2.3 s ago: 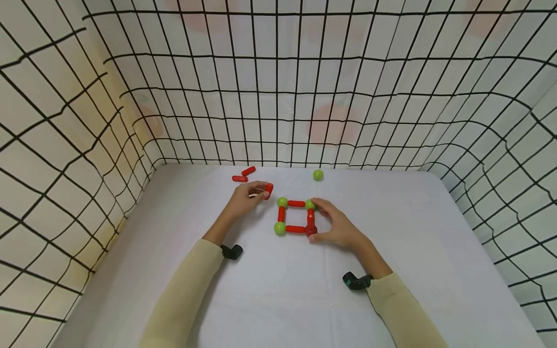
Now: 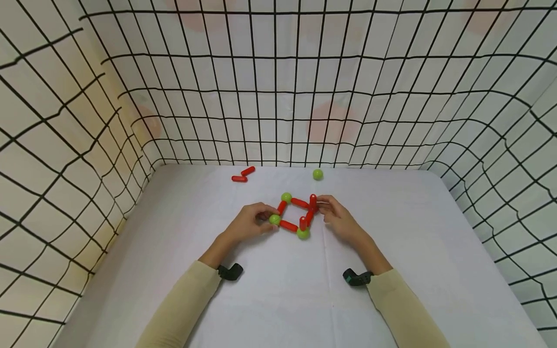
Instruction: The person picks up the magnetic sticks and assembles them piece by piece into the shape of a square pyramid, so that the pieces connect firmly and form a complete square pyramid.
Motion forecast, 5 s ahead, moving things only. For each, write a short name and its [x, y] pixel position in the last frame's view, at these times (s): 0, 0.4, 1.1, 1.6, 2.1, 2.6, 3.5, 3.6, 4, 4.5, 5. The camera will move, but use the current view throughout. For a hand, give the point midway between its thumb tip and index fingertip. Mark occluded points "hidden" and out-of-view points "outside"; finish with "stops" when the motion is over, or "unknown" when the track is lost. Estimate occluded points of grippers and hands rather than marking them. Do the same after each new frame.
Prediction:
red magnetic stick: [303, 223] [311, 220] [311, 221] [311, 221] [311, 221] [311, 221] [311, 221] [311, 221] [315, 213] [314, 200] [313, 196]
red magnetic stick: [239, 179] [239, 179] [239, 179] [240, 183] [243, 187] [272, 203] [281, 216] [282, 216] [287, 222] [302, 222] [312, 219]
left hand: [282, 221] [285, 227] [255, 185] [245, 184] [249, 189] [276, 204] [285, 217] [285, 216] [280, 211] [281, 220] [287, 228]
right hand: [323, 207] [312, 217] [312, 217] [312, 217] [313, 217] [313, 217] [312, 217] [313, 217] [315, 215] [321, 207] [315, 215]

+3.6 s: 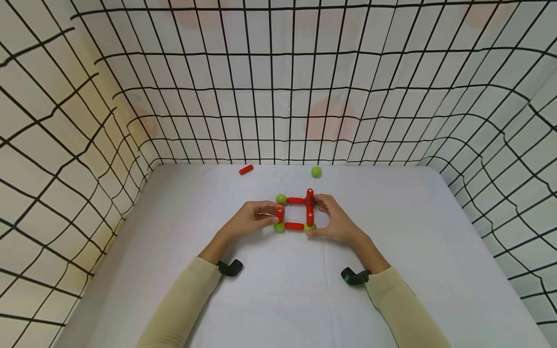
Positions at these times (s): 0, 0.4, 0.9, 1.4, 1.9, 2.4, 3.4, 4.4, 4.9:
red magnetic stick: [311, 218] [314, 210] [313, 198] [312, 194] stops
red magnetic stick: [280, 215] [286, 220] [301, 220] [310, 217] stops
red magnetic stick: [246, 169] [246, 169] [246, 169] [246, 169] [246, 169] [246, 169] [246, 178] [269, 198] [282, 213]
left hand: [284, 215] [279, 209] [280, 218] [286, 226] [285, 222] [268, 191] [253, 179] [274, 199] [285, 213]
right hand: [312, 215] [314, 213] [320, 205] [314, 213] stops

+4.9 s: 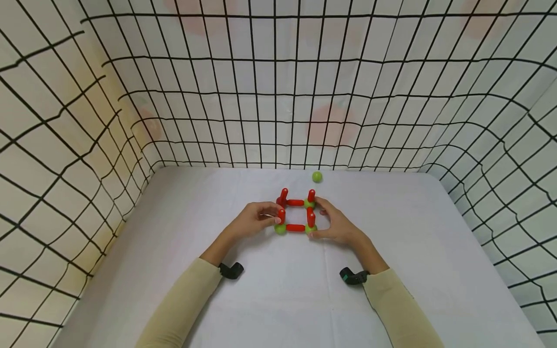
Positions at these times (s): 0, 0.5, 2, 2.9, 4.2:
red magnetic stick: [312, 195] [312, 195] [312, 195] [300, 203] [305, 206]
red magnetic stick: [312, 219] [311, 219] [303, 216] [301, 214] [307, 219]
left hand: [285, 217] [286, 218] [290, 204] [294, 211] [300, 182]

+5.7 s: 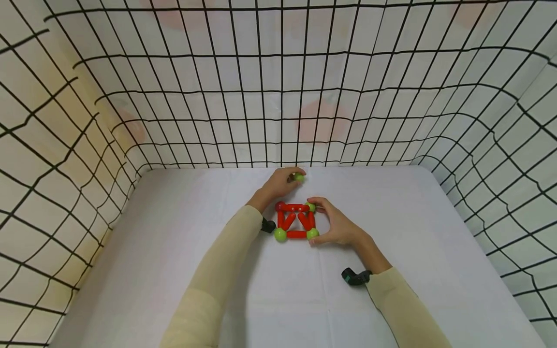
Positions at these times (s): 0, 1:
green magnetic ball: [298, 177] [283, 186]
left hand: [307, 178] [290, 186]

